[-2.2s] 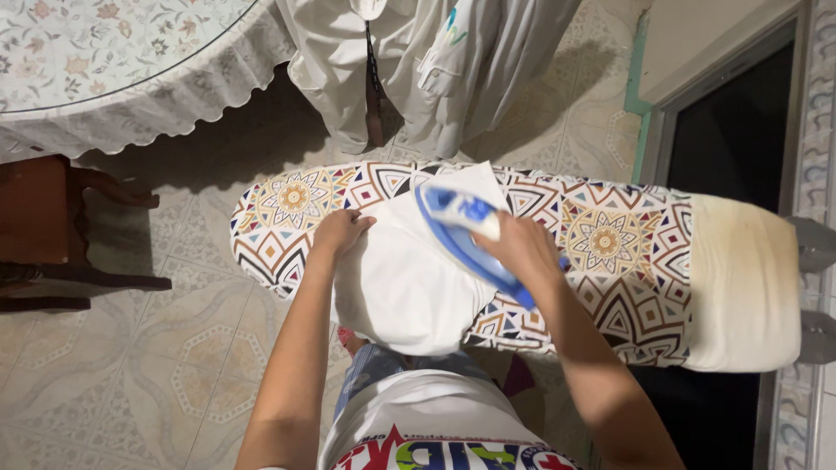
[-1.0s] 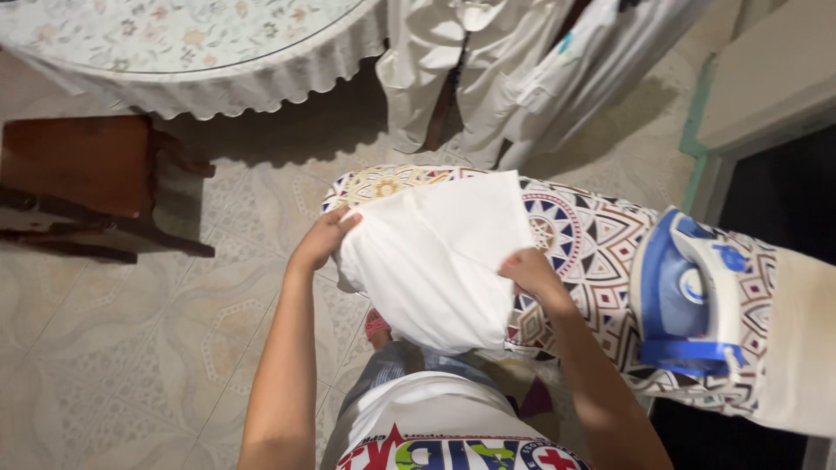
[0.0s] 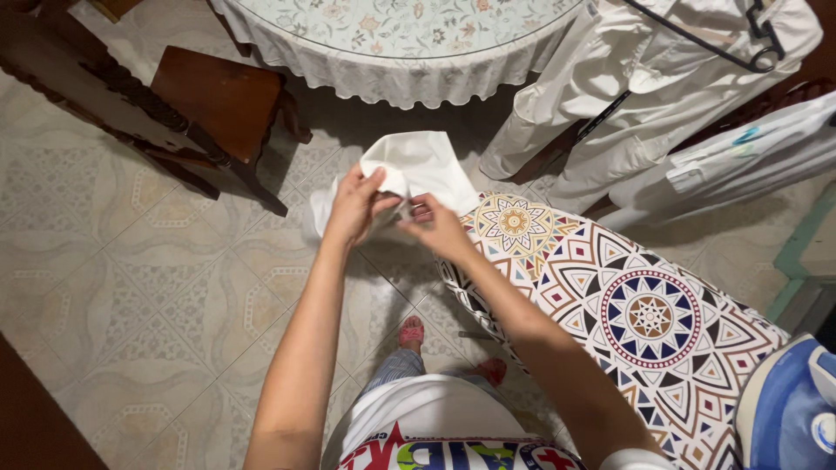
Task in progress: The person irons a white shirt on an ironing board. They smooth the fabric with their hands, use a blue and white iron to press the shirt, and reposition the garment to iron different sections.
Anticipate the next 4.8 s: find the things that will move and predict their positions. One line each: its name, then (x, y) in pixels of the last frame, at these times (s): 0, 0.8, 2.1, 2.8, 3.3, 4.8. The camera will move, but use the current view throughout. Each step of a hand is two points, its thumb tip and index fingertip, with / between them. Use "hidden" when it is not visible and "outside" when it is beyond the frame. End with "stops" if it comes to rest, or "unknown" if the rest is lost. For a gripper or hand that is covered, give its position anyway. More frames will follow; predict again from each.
white shirt: (405, 180) (385, 191) (531, 275) (566, 316) (572, 321) (554, 298)
blue and white iron: (799, 415) (799, 415) (799, 415) (799, 415) (799, 415) (804, 448)
left hand: (380, 169)/(386, 160) (301, 151)/(306, 146) (544, 239)/(538, 228) (651, 299)/(660, 292) (668, 301)/(645, 289) (666, 317)/(701, 304)
right hand: (402, 224)/(413, 200) (471, 167)/(460, 136) (617, 336)/(656, 331) (643, 413)/(668, 423) (682, 413)/(697, 427) (801, 438)/outside

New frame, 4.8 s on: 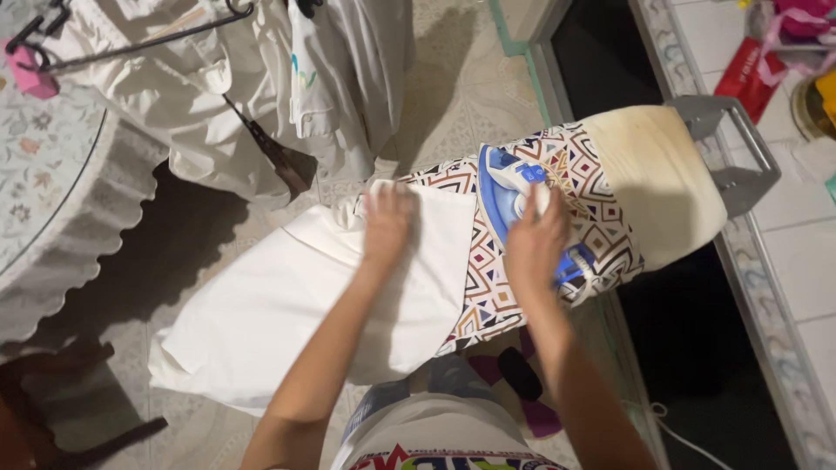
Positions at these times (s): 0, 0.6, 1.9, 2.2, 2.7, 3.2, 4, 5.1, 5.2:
white shirt: (327, 290) (305, 291) (310, 297) (311, 295) (313, 295) (289, 303) (305, 313) (241, 329) (229, 342)
blue and white iron: (529, 211) (484, 202) (437, 254) (424, 261) (411, 254) (405, 237) (465, 264) (564, 187) (564, 187)
left hand: (406, 212)/(408, 183) (433, 272)/(452, 276) (313, 223)/(296, 216) (307, 222)/(305, 216) (299, 225)/(296, 220) (315, 244)/(317, 225) (444, 332)/(411, 297) (211, 335)/(213, 324) (162, 350)/(163, 336)
right hand: (518, 210)/(536, 178) (485, 200)/(505, 183) (425, 250)/(445, 236) (412, 259)/(435, 246) (396, 251)/(417, 239) (389, 223)/(408, 214) (457, 259)/(478, 241) (345, 229)/(327, 215) (319, 233)/(306, 225)

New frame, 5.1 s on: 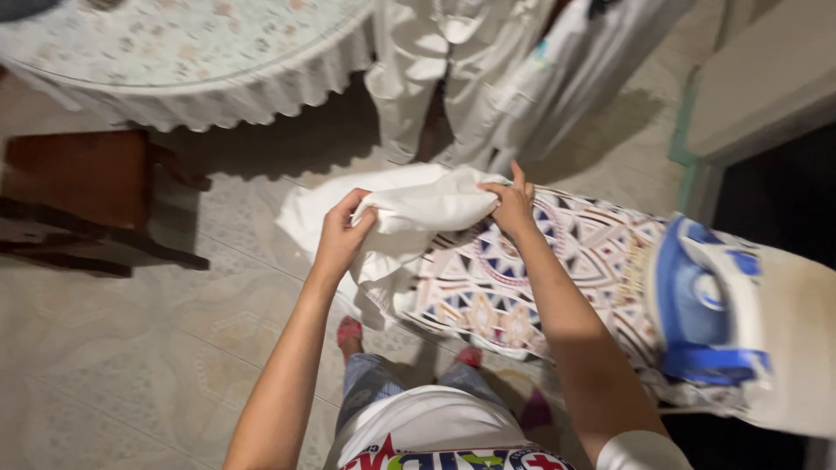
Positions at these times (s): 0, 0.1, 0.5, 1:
white shirt: (395, 222) (382, 226) (305, 211) (277, 224)
left hand: (375, 210)/(379, 204) (335, 196)/(340, 187) (215, 137)/(225, 121) (225, 129)/(227, 116)
right hand: (487, 205)/(482, 184) (465, 194)/(461, 180) (367, 172)/(371, 173) (336, 247)/(334, 249)

